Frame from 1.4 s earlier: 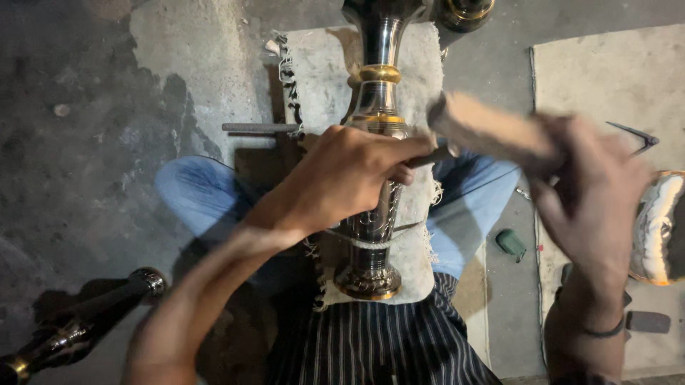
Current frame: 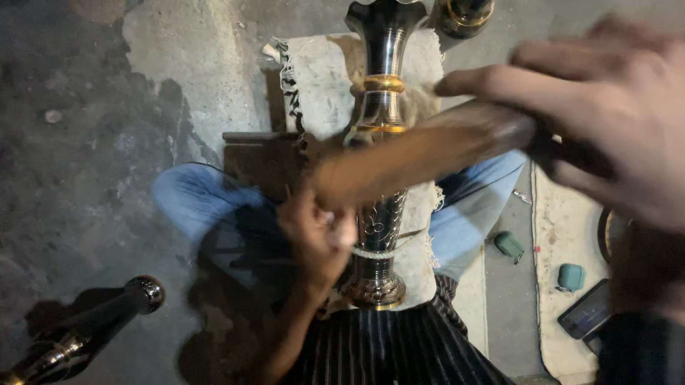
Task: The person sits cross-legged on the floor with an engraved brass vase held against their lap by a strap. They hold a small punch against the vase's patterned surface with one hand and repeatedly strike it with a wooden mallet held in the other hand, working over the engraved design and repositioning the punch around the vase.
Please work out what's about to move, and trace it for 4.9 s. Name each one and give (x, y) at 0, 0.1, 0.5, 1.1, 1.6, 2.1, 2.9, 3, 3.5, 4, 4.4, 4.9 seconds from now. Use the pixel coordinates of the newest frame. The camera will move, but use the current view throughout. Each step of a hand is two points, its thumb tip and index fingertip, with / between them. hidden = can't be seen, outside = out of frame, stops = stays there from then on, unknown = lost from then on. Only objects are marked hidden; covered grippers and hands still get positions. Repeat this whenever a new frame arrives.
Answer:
small metal punch: (326, 215) (315, 164) (408, 151) (420, 152) (436, 168) (445, 193) (449, 198) (449, 192) (423, 170) (384, 183) (355, 192) (298, 163)
wooden stick mallet: (433, 152) (479, 115) (493, 159) (588, 107) (518, 150) (584, 222) (604, 205) (544, 194) (566, 125) (391, 141) (306, 170) (535, 96)
left hand: (352, 191)/(339, 175) (337, 179)/(323, 168) (411, 175)/(421, 154) (398, 163)/(423, 146) (415, 176)/(438, 161) (409, 185)/(460, 178) (412, 176)/(474, 176) (407, 171)/(466, 171) (393, 174)/(425, 155) (374, 185)/(381, 175) (373, 196)/(371, 191) (326, 175)/(311, 165)
right hand: (503, 131)/(448, 71) (475, 131)/(475, 71) (457, 179)/(474, 155) (525, 135)/(581, 81) (513, 179)/(544, 142) (507, 210)/(583, 190) (519, 204)/(633, 172) (510, 202)/(609, 159) (526, 173)/(500, 106) (474, 130)/(400, 97) (403, 129)/(311, 122) (496, 146)/(530, 106)

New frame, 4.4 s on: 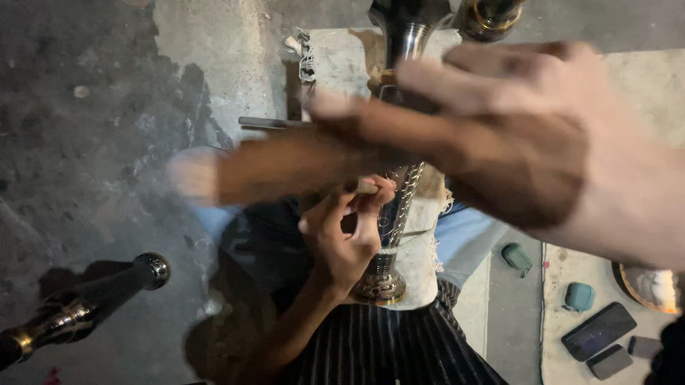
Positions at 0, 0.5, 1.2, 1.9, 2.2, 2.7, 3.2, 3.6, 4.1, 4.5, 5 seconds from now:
small metal punch: (364, 188) (310, 154) (421, 162) (447, 179) (447, 193) (444, 198) (423, 180) (395, 186) (358, 195) (384, 182) (421, 170)
wooden stick mallet: (316, 158) (557, 105) (576, 134) (592, 161) (524, 196) (600, 216) (585, 123) (397, 140) (237, 189) (464, 96) (624, 133)
left hand: (381, 194)/(380, 189) (337, 168)/(323, 157) (412, 175)/(425, 166) (414, 173)/(460, 166) (414, 187)/(465, 182) (402, 188)/(461, 186) (396, 177)/(427, 172) (386, 183)/(391, 179) (371, 192)/(371, 195) (396, 193)/(402, 178) (410, 183)/(420, 172)
right hand: (417, 125)/(325, 110) (511, 153)/(550, 115) (506, 150)/(528, 146) (502, 178)/(526, 172) (489, 209)/(510, 201) (510, 209)/(533, 211) (526, 168)/(541, 136) (474, 151)/(471, 109) (401, 109)/(356, 106) (468, 130)/(484, 101) (519, 142)/(546, 123)

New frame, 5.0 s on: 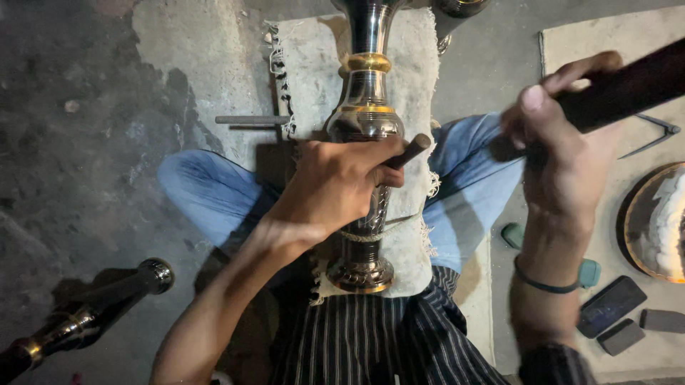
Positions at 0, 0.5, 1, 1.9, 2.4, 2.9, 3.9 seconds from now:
small metal punch: (405, 155) (419, 162) (430, 175) (425, 185) (390, 172) (358, 186) (399, 169)
wooden stick mallet: (605, 98) (603, 101) (492, 157) (491, 167) (454, 138) (332, 152) (526, 145)
left hand: (395, 170)/(404, 158) (395, 165)/(417, 158) (388, 162)/(440, 157) (379, 164)/(441, 164) (379, 185)/(401, 159) (362, 187)/(366, 184) (390, 182)/(407, 162)
right hand: (500, 118)/(525, 95) (492, 131)/(520, 115) (483, 173)/(503, 158) (493, 181)/(517, 164) (492, 140)/(490, 117) (440, 130)/(413, 90) (463, 177)/(483, 162)

